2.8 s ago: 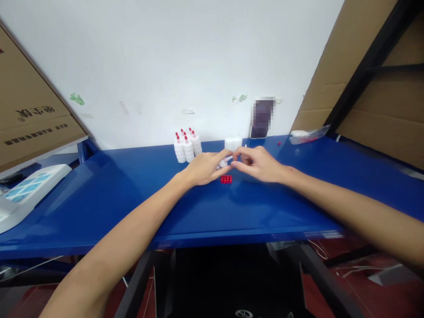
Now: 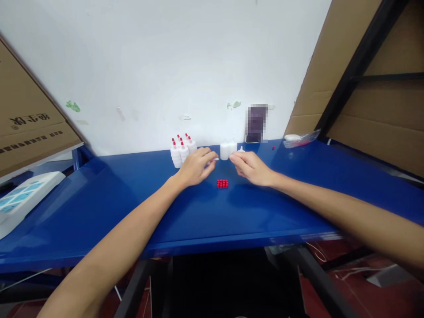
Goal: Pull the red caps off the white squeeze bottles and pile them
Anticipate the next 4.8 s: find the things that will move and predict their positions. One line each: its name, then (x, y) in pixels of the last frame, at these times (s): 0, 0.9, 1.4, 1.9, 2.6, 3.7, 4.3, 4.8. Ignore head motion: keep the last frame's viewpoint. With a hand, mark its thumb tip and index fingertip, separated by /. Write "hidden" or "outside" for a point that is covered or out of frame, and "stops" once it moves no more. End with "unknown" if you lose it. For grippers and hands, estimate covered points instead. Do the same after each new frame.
small red cap: hidden (222, 193) (210, 199) (203, 205) hidden (271, 218) (251, 190) (231, 198)
left hand: (214, 161)/(217, 163) (212, 166)/(213, 168) stops
right hand: (229, 157)/(240, 168) (225, 197)/(230, 195) (219, 200)/(209, 197) (212, 206)/(201, 203) (218, 201)/(212, 205) (272, 230)/(265, 211) (257, 197)/(256, 201) (236, 201)/(231, 208)

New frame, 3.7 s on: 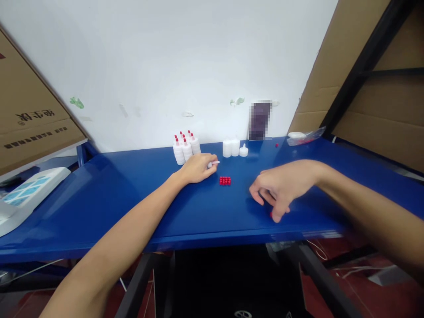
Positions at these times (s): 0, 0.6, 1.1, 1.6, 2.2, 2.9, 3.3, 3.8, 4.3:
small red cap: (272, 215) (252, 187) (233, 195) hidden hidden hidden hidden hidden hidden
left hand: (215, 165)/(215, 168) (215, 166)/(215, 168) (216, 166)/(215, 169) (217, 166)/(216, 168) (216, 167)/(215, 169) (217, 168)/(216, 170) (219, 167)/(215, 170) (219, 169)/(215, 170) (224, 165)/(225, 160)
right hand: (273, 226)/(266, 208) (259, 194)/(257, 198) (237, 198)/(232, 204) (230, 193)/(223, 200) (230, 188)/(221, 192) (225, 187)/(222, 189) (222, 187)/(217, 185) (220, 185)/(216, 179) (227, 161)/(227, 162)

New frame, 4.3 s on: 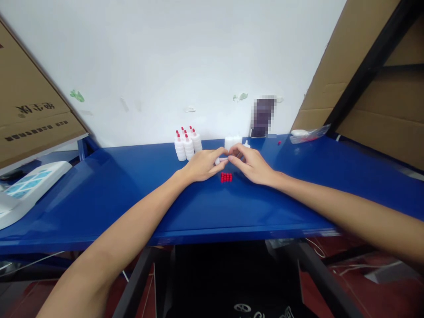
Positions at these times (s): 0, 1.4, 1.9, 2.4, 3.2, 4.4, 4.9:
white nozzle cap: hidden (247, 138) (245, 141) (245, 141) (244, 139) (256, 134) (251, 134)
left hand: (226, 162)/(227, 156) (222, 158)/(220, 164) (226, 157)/(221, 164) (225, 159)/(220, 166) (224, 161)/(219, 169) (223, 161)/(216, 169) (220, 161)/(214, 168)
right hand: (229, 158)/(229, 158) (252, 135)/(251, 138) (250, 137)/(248, 136) (249, 133)/(243, 141) (249, 133)/(240, 134) (252, 135)/(261, 127) (247, 136)/(254, 132)

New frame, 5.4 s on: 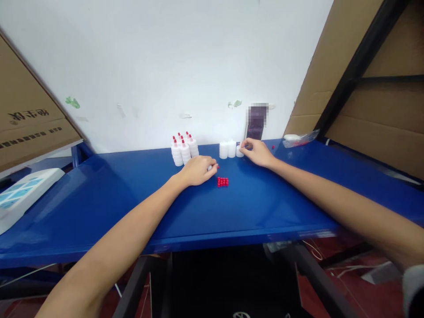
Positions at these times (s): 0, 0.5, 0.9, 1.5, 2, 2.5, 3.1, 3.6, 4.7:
small red cap: (217, 166) (218, 166) (218, 158) (220, 165) (221, 170) (221, 174) (222, 175) hidden (216, 161)
left hand: (217, 166)/(211, 174) (216, 166)/(211, 174) (218, 164)/(217, 167) (210, 159)/(213, 156) (213, 162)/(215, 157) (213, 162)/(214, 158) (213, 162)/(215, 158) (217, 164)/(219, 159) (214, 163)/(215, 167)
right hand: (241, 149)/(242, 150) (247, 142)/(241, 143) (218, 161)/(224, 167) (226, 165)/(229, 169) (221, 170)/(226, 173) (223, 173)/(225, 176) (222, 176)/(223, 179) (218, 166)/(223, 173) (247, 137)/(248, 143)

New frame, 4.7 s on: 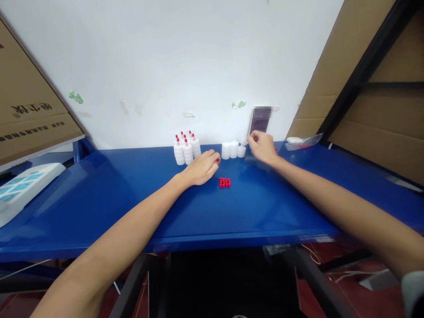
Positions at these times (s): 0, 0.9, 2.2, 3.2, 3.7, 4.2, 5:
small red cap: (218, 161) hidden hidden (226, 175) (226, 174) (226, 175) (224, 158)
left hand: (216, 163)/(217, 167) (225, 166)/(222, 166) (218, 164)/(216, 169) (218, 164)/(214, 169) (218, 164)/(214, 169) (218, 164)/(214, 169) (226, 168)/(225, 156)
right hand: (250, 138)/(251, 144) (221, 162)/(229, 168) (227, 171)/(228, 173) (228, 176)/(229, 179) (228, 176)/(229, 179) (227, 177)/(229, 180) (222, 161)/(226, 167)

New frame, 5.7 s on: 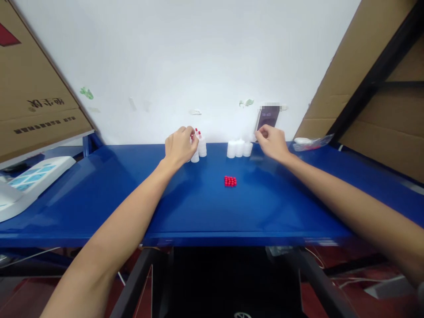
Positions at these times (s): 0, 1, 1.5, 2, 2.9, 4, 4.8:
white squeeze bottle: (195, 154) (203, 158) (203, 158) (214, 165) (210, 158) (216, 162) (217, 163)
small red cap: (193, 135) (201, 139) (202, 141) (207, 147) (208, 144) (224, 159) hidden
white nozzle cap: (254, 138) (253, 141) hidden hidden hidden (227, 155) (226, 157)
left hand: (194, 136)/(194, 137) (204, 140)/(206, 141) (210, 145)/(209, 135) (220, 153)/(217, 138) (220, 152)/(212, 149) (225, 164)/(214, 168) (223, 165)/(225, 163)
right hand: (257, 133)/(258, 138) (253, 139)/(251, 144) (240, 156)/(241, 161) (237, 160)/(237, 164) (237, 161)/(236, 166) (229, 160)/(230, 163) (231, 160)/(235, 161)

